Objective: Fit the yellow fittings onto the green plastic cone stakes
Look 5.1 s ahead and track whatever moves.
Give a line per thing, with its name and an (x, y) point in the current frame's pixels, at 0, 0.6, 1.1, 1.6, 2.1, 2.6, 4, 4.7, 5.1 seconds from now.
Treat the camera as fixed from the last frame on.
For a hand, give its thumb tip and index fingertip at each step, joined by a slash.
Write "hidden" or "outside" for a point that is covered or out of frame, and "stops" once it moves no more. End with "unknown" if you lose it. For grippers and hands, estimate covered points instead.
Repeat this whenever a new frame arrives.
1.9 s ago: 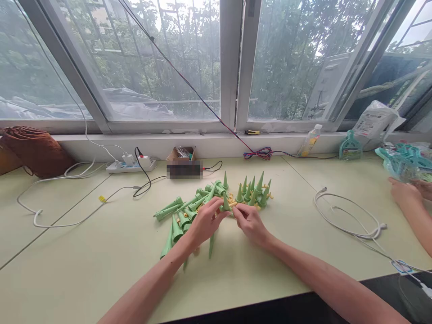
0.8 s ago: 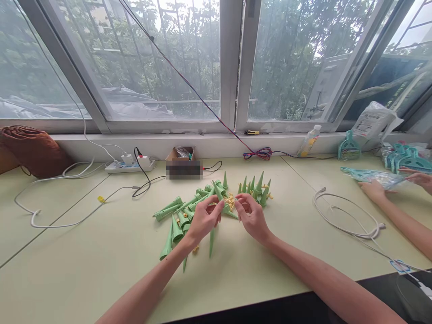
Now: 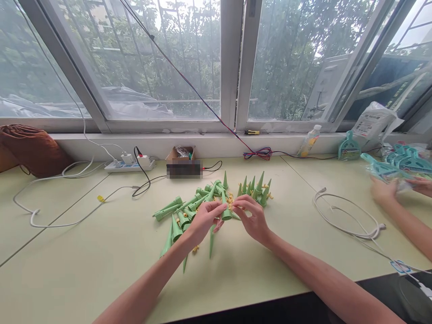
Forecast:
green plastic cone stake: (225, 207) (226, 207) (227, 208) (230, 210) (230, 217) (228, 208) (227, 201) (223, 201) (225, 204)
left hand: (228, 206)/(225, 216) (230, 209)/(219, 220) (231, 212)/(221, 222) (230, 215)/(225, 224) (232, 209)/(221, 220) (228, 212)/(223, 222) (231, 207)/(235, 214) (227, 202)/(225, 208) (228, 209)/(225, 200)
right hand: (235, 207)/(231, 209) (235, 209)/(233, 214) (234, 207)/(235, 213) (233, 206)/(235, 213) (234, 207)/(235, 213) (234, 207)/(235, 213) (229, 214)/(232, 213) (232, 211)/(232, 201) (242, 197)/(242, 204)

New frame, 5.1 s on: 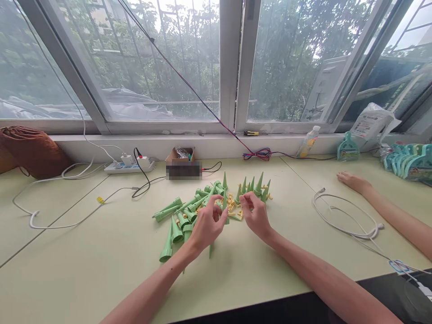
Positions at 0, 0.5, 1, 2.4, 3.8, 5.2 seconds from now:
green plastic cone stake: (225, 205) (224, 208) (223, 211) (227, 216) (226, 216) (214, 198)
left hand: (228, 210)/(225, 201) (228, 218)/(238, 202) (228, 211)/(229, 199) (241, 236)/(241, 241) (230, 217)/(231, 218) (222, 201)/(221, 202)
right hand: (242, 198)/(242, 205) (241, 197)/(253, 210) (240, 197)/(245, 208) (234, 211)/(227, 208) (237, 203)/(229, 202) (233, 205)/(228, 208)

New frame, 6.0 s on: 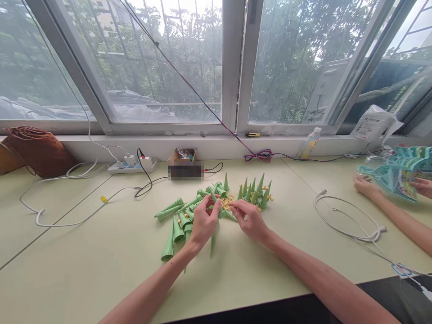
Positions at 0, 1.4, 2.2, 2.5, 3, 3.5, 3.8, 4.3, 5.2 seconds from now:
green plastic cone stake: (215, 199) (219, 202) (219, 202) stops
left hand: (222, 200)/(221, 200) (226, 204)/(225, 204) (226, 203)/(226, 201) (226, 204)/(227, 202) (228, 207)/(228, 205) (228, 206)/(227, 204) (227, 207)/(227, 205) (228, 206)/(227, 205) (227, 204)/(227, 204)

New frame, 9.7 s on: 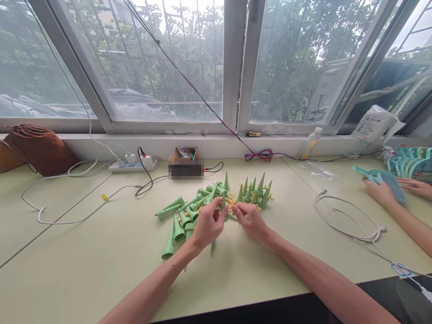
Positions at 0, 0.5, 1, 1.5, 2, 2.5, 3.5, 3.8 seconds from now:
green plastic cone stake: (223, 204) (222, 204) (222, 204) (223, 204) (226, 206) (223, 204) (229, 213) (229, 213)
left hand: (229, 207)/(228, 206) (227, 205)/(227, 205) (227, 205)/(226, 206) (228, 207)/(227, 206) (229, 210)/(230, 206) (227, 207)/(227, 204) (232, 215)/(238, 208) (232, 215)/(238, 208)
right hand: (233, 206)/(237, 219) (231, 209)/(231, 209) (231, 208)/(232, 211) (232, 207)/(234, 214) (234, 205)/(243, 216) (233, 206)/(234, 212) (235, 202)/(243, 215) (235, 203)/(242, 215)

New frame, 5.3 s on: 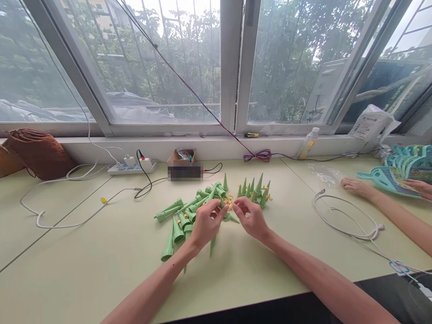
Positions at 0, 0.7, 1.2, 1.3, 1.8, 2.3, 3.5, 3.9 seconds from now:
green plastic cone stake: (223, 206) (228, 220) (233, 216) (233, 216) (231, 221) hidden hidden hidden
left hand: (228, 207)/(223, 214) (233, 216)/(233, 221) (229, 215)/(233, 211) (230, 218)/(234, 212) (236, 225)/(238, 219) (246, 234)/(247, 221) (240, 227)/(237, 230) (233, 222)/(234, 222)
right hand: (234, 206)/(234, 208) (233, 210)/(234, 214) (250, 196)/(247, 200) (251, 195)/(248, 199) (255, 193)/(251, 194) (251, 194)/(250, 198) (248, 196)/(248, 205) (249, 195)/(247, 200)

